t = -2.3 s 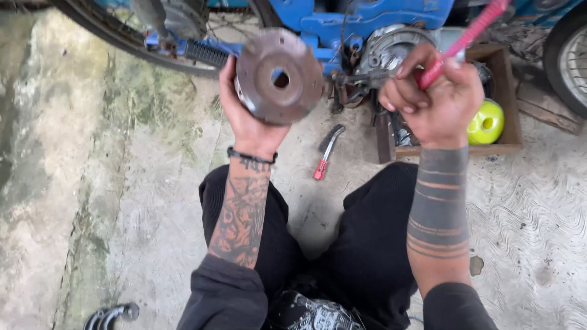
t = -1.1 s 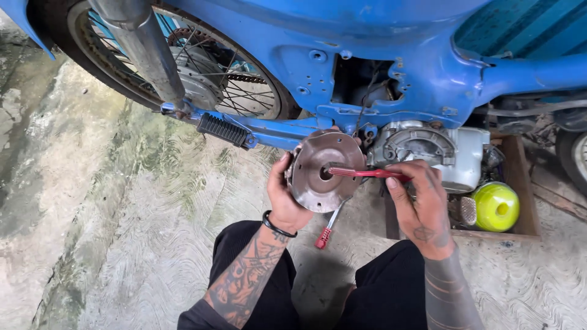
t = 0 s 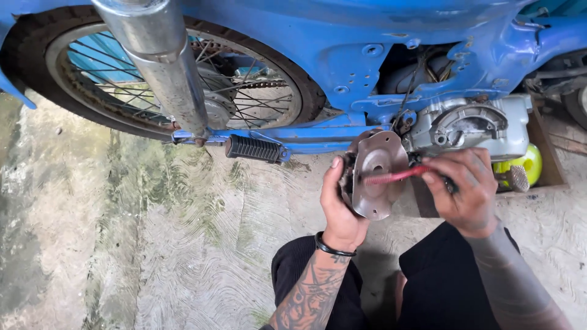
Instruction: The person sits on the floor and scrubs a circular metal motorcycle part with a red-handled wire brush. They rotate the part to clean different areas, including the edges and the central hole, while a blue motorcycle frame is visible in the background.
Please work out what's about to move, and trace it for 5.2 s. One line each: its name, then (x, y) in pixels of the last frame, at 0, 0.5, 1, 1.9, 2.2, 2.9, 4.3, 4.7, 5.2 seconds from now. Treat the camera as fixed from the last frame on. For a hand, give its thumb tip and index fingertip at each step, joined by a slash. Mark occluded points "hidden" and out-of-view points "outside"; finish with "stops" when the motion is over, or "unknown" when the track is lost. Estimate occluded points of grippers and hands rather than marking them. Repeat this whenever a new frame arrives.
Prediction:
round rusty metal clutch plate: (375, 174) (383, 178) (384, 181) (383, 189) (370, 187) (369, 184) (362, 175) stops
red-handled wire brush: (411, 172) (437, 144) (421, 171) (456, 208) (465, 191) (451, 187) (445, 180) (449, 172) (445, 179)
left hand: (334, 162)/(361, 150) (337, 165)/(360, 151) (340, 164)/(361, 154) (395, 204)/(335, 159) (386, 207)/(313, 173) (360, 197)/(318, 165) (327, 189)/(318, 151) (324, 192)/(319, 151) (317, 185)/(335, 148)
right hand: (422, 172)/(425, 162) (443, 147)/(448, 136) (427, 171)/(428, 162) (465, 212)/(462, 200) (474, 194)/(469, 186) (457, 187)/(456, 177) (452, 181)/(450, 174) (451, 173)/(448, 166) (449, 182)/(449, 175)

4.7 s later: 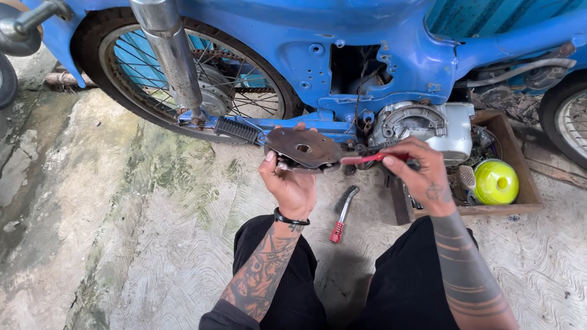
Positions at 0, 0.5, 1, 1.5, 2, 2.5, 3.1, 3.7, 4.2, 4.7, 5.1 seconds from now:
round rusty metal clutch plate: (304, 149) (305, 149) (315, 153) (314, 153) (312, 154) (311, 155) (312, 159) (331, 144) (301, 137) (293, 145) (290, 136)
red-handled wire brush: (382, 158) (376, 162) (378, 163) (383, 160) (376, 167) (386, 157) (389, 155) (406, 145) (392, 148) (349, 172) (342, 173)
left hand: (270, 152)/(274, 126) (265, 146)/(288, 126) (278, 140)/(317, 133) (275, 143)/(317, 133) (277, 140)/(320, 130) (282, 140)/(326, 129) (282, 141)/(329, 129) (295, 148)/(308, 142) (276, 134)/(283, 127) (268, 135)/(275, 127) (272, 131)/(277, 125)
right hand: (382, 158)/(382, 153) (379, 164)/(380, 158) (378, 165)/(380, 158) (385, 163)/(387, 156) (378, 170)/(379, 161) (392, 157)/(392, 152) (393, 158)/(393, 151) (409, 147)/(409, 142) (404, 158)/(397, 150) (363, 198)/(356, 173) (352, 197)/(346, 173)

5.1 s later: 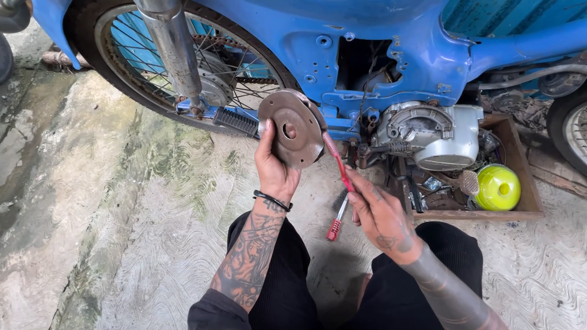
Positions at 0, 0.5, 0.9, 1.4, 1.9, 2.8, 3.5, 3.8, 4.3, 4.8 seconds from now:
round rusty metal clutch plate: (291, 129) (302, 129) (301, 133) (297, 131) (305, 137) (316, 146) (317, 151) (324, 157) (323, 159) (326, 163)
red-handled wire brush: (342, 170) (349, 157) (347, 160) (347, 160) (351, 163) (360, 164) (367, 162) (372, 157) (385, 162) (385, 163)
left hand: (272, 122)/(277, 117) (282, 125)/(289, 121) (280, 127)/(284, 126) (272, 125)/(278, 124) (280, 126)/(285, 125) (290, 133)/(295, 132) (294, 135)/(289, 131) (304, 145)/(298, 145) (310, 147)/(302, 147) (320, 151)/(312, 151)
right hand: (352, 195)/(346, 169) (357, 186)/(353, 156) (354, 191)/(351, 162) (357, 190)/(348, 166) (358, 190)/(353, 166) (364, 188)/(361, 163) (378, 186)/(369, 162) (386, 182)/(378, 159) (403, 178)/(389, 158) (405, 179)/(390, 160)

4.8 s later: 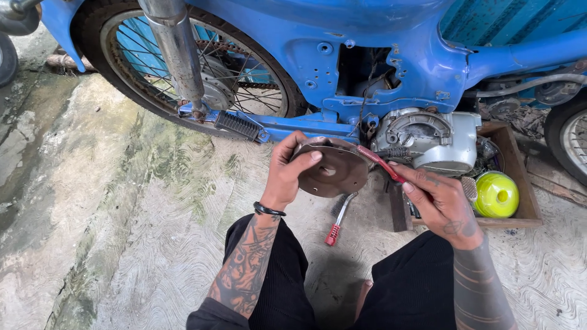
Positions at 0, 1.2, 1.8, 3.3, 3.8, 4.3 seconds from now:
round rusty metal clutch plate: (328, 168) (324, 158) (329, 165) (347, 177) stops
red-handled wire brush: (387, 168) (374, 162) (383, 165) (405, 173) (415, 168) (410, 171)
left hand: (323, 156)/(314, 155) (298, 142)/(294, 145) (311, 148)/(307, 152) (348, 186)/(347, 173) stops
right hand: (407, 184)/(392, 166) (385, 187)/(375, 168) (402, 184)/(388, 163) (415, 177)/(413, 161) (426, 170)/(423, 154) (423, 175)/(416, 160)

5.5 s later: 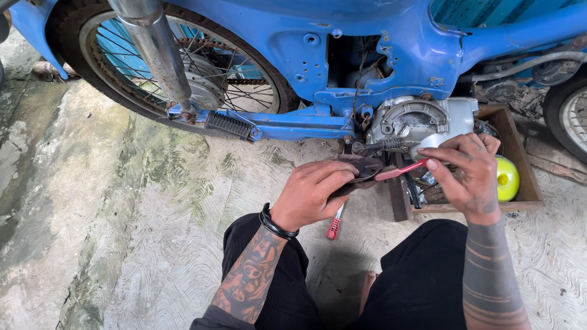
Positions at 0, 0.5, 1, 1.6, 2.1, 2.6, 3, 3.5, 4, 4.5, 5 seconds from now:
round rusty metal clutch plate: (352, 173) (353, 172) (354, 172) (355, 173) (355, 174) (356, 177) (357, 178) (359, 181) (359, 182) (364, 186) (363, 186)
red-handled wire brush: (413, 167) (429, 161) (418, 162) (418, 159) (418, 159) (413, 166) (419, 162) (421, 163) (422, 163) (423, 166) (429, 167)
left hand: (347, 190)/(351, 176) (346, 187)/(347, 174) (346, 188)/(348, 175) (346, 190)/(349, 177) (346, 192)/(350, 177) (347, 194)/(350, 180) (346, 196)/(351, 182) (347, 199)/(349, 186) (347, 203)/(341, 191) (346, 208)/(343, 196) (350, 208)/(346, 195)
right hand: (427, 164)/(419, 153) (441, 160)/(433, 149) (428, 162)/(421, 152) (427, 159)/(421, 151) (426, 160)/(420, 153) (423, 166)/(416, 158) (429, 161)/(423, 154) (427, 163)/(421, 158) (427, 163)/(421, 158) (430, 165)/(422, 160) (435, 167)/(426, 159)

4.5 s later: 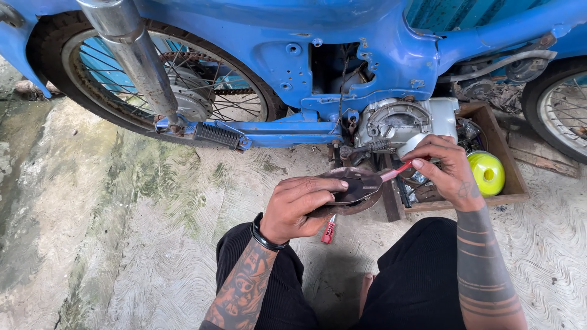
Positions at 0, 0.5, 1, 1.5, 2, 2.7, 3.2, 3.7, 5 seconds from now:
round rusty metal clutch plate: (349, 190) (348, 190) (343, 184) (341, 183) (342, 180) (342, 178) (345, 182) (344, 188) (347, 171)
red-handled wire brush: (406, 166) (412, 167) (408, 167) (402, 171) (393, 177) (393, 176) (388, 179) (370, 185) (407, 173)
left hand: (333, 212)/(329, 200) (336, 211)/(332, 199) (333, 204)/(332, 191) (333, 199)/(333, 185) (338, 195)/(340, 183) (337, 198)/(340, 185) (342, 189)/(346, 182) (344, 189)/(343, 182) (317, 171)/(329, 160)
right hand: (413, 165)/(405, 160) (418, 167)/(409, 159) (415, 167)/(409, 158) (411, 169)/(405, 159) (401, 175)/(396, 166) (402, 174)/(400, 165) (396, 176)/(379, 161) (356, 194)/(359, 179) (412, 169)/(394, 166)

